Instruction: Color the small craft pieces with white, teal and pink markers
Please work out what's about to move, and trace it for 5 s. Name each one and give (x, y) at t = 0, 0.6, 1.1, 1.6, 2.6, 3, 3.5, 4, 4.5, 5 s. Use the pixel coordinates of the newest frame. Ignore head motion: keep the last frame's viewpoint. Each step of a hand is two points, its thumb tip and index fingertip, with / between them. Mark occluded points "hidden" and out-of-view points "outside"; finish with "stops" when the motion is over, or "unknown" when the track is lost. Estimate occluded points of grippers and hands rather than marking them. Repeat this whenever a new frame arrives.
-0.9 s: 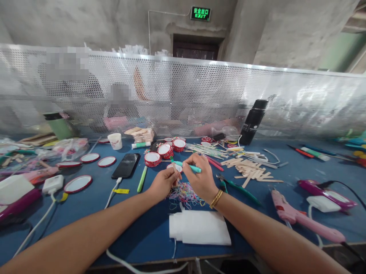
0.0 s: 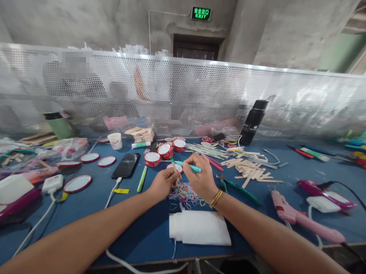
teal marker: (188, 167) (187, 167) (188, 166) (188, 165) (187, 166) (187, 166) (194, 159) (191, 161) (193, 159) (196, 156)
green-tipped wooden craft stick: (174, 167) (175, 167) (174, 166) (174, 166) (175, 166) (175, 166) (174, 165) (178, 165) (180, 163) (184, 159)
right hand: (187, 163)/(188, 170) (185, 164)/(187, 171) (186, 164)/(188, 170) (186, 163)/(188, 170) (186, 163)/(187, 169) (186, 163)/(187, 170) (188, 157)/(185, 159) (177, 167)/(181, 158) (179, 164)/(184, 156) (183, 160)/(189, 153)

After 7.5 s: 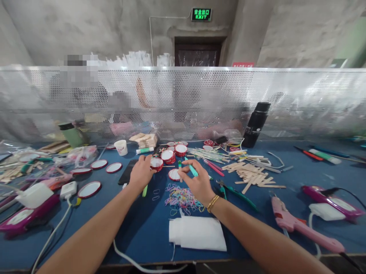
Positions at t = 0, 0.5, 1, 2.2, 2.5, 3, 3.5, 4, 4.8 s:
left hand: (154, 170)/(152, 157) (178, 176)/(179, 171) (184, 182)/(181, 189) (182, 178)/(180, 181) stops
right hand: (180, 171)/(183, 165) (181, 170)/(184, 163) (178, 175)/(180, 167) (185, 170)/(186, 175) stops

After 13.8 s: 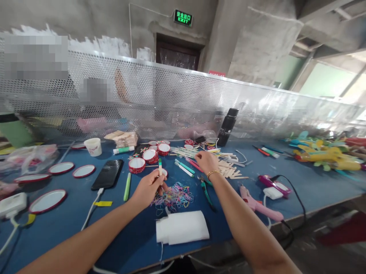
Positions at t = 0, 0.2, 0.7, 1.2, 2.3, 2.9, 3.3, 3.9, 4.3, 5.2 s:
pink marker: (193, 164) (193, 164) (193, 164) (194, 163) (170, 171) stops
right hand: (197, 157)/(196, 158) (200, 160)/(199, 161) (196, 167)/(195, 167) (200, 165)/(199, 164) (169, 172)/(162, 171) (169, 173)/(167, 175) stops

